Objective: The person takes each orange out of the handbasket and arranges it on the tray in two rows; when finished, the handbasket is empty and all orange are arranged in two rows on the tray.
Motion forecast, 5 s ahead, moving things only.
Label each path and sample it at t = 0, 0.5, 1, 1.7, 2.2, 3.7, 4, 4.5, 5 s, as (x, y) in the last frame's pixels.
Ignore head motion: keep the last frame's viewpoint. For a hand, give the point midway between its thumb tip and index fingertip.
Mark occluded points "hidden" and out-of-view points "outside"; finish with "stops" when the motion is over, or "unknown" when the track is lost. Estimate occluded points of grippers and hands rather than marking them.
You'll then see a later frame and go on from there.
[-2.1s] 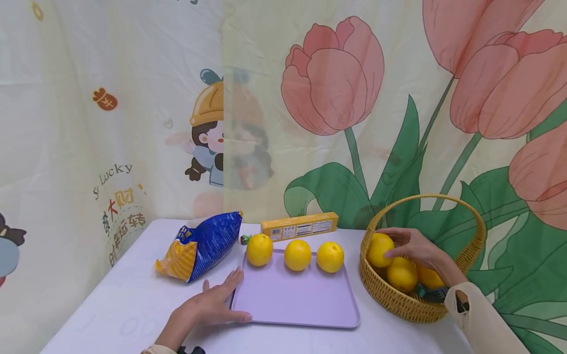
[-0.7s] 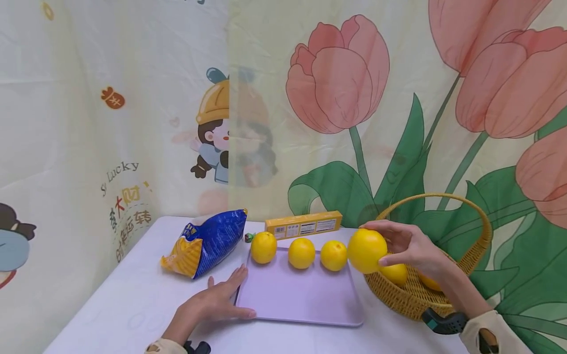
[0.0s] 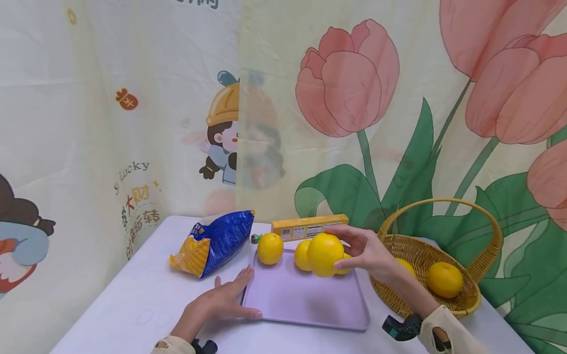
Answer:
orange: (325, 255) (291, 266) (267, 284) (263, 290) stops
right hand: (328, 248) (291, 260) (265, 280) (259, 288) (259, 284) (402, 254) (406, 249) (397, 252) (392, 262)

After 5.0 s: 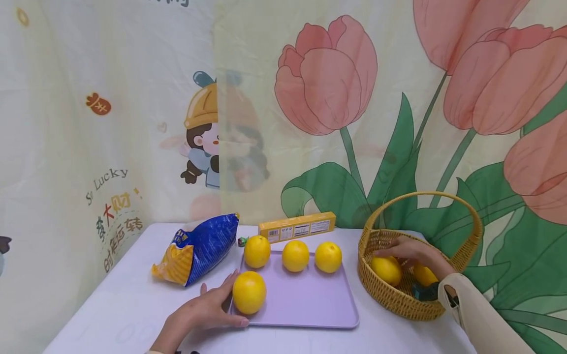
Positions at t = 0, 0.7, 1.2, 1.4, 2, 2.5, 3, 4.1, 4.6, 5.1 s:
orange: (385, 270) (383, 269) (384, 264) (386, 262) (388, 254) (387, 259) (380, 261) (331, 264) (309, 283) (298, 293)
right hand: (380, 257) (379, 260) (381, 256) (383, 253) (386, 245) (385, 250) (377, 253) (330, 258) (306, 278) (294, 288)

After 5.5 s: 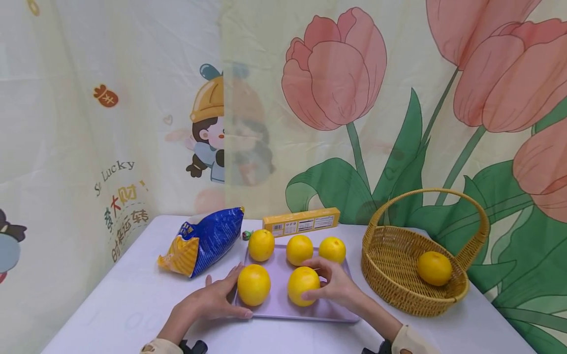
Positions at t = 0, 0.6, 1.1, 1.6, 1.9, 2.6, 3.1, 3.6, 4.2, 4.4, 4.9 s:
right hand: (300, 281) (297, 281) (302, 276) (329, 274) (358, 267) (408, 244) (422, 240) (420, 246) (421, 252) stops

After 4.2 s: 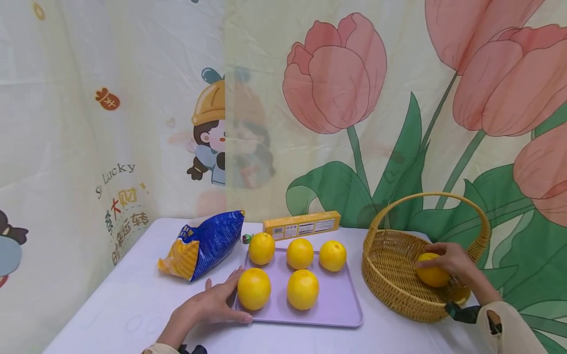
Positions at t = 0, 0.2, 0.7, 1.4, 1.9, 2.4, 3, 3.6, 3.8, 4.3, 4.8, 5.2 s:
orange: (433, 269) (433, 269) (432, 270) (424, 267) (416, 265) (402, 264) (401, 266) (397, 270) (393, 273) (370, 281) (355, 283) (347, 287)
right hand: (422, 256) (421, 255) (420, 257) (413, 254) (409, 255) (398, 257) (398, 259) (394, 263) (387, 266) (365, 272) (351, 274) (341, 279)

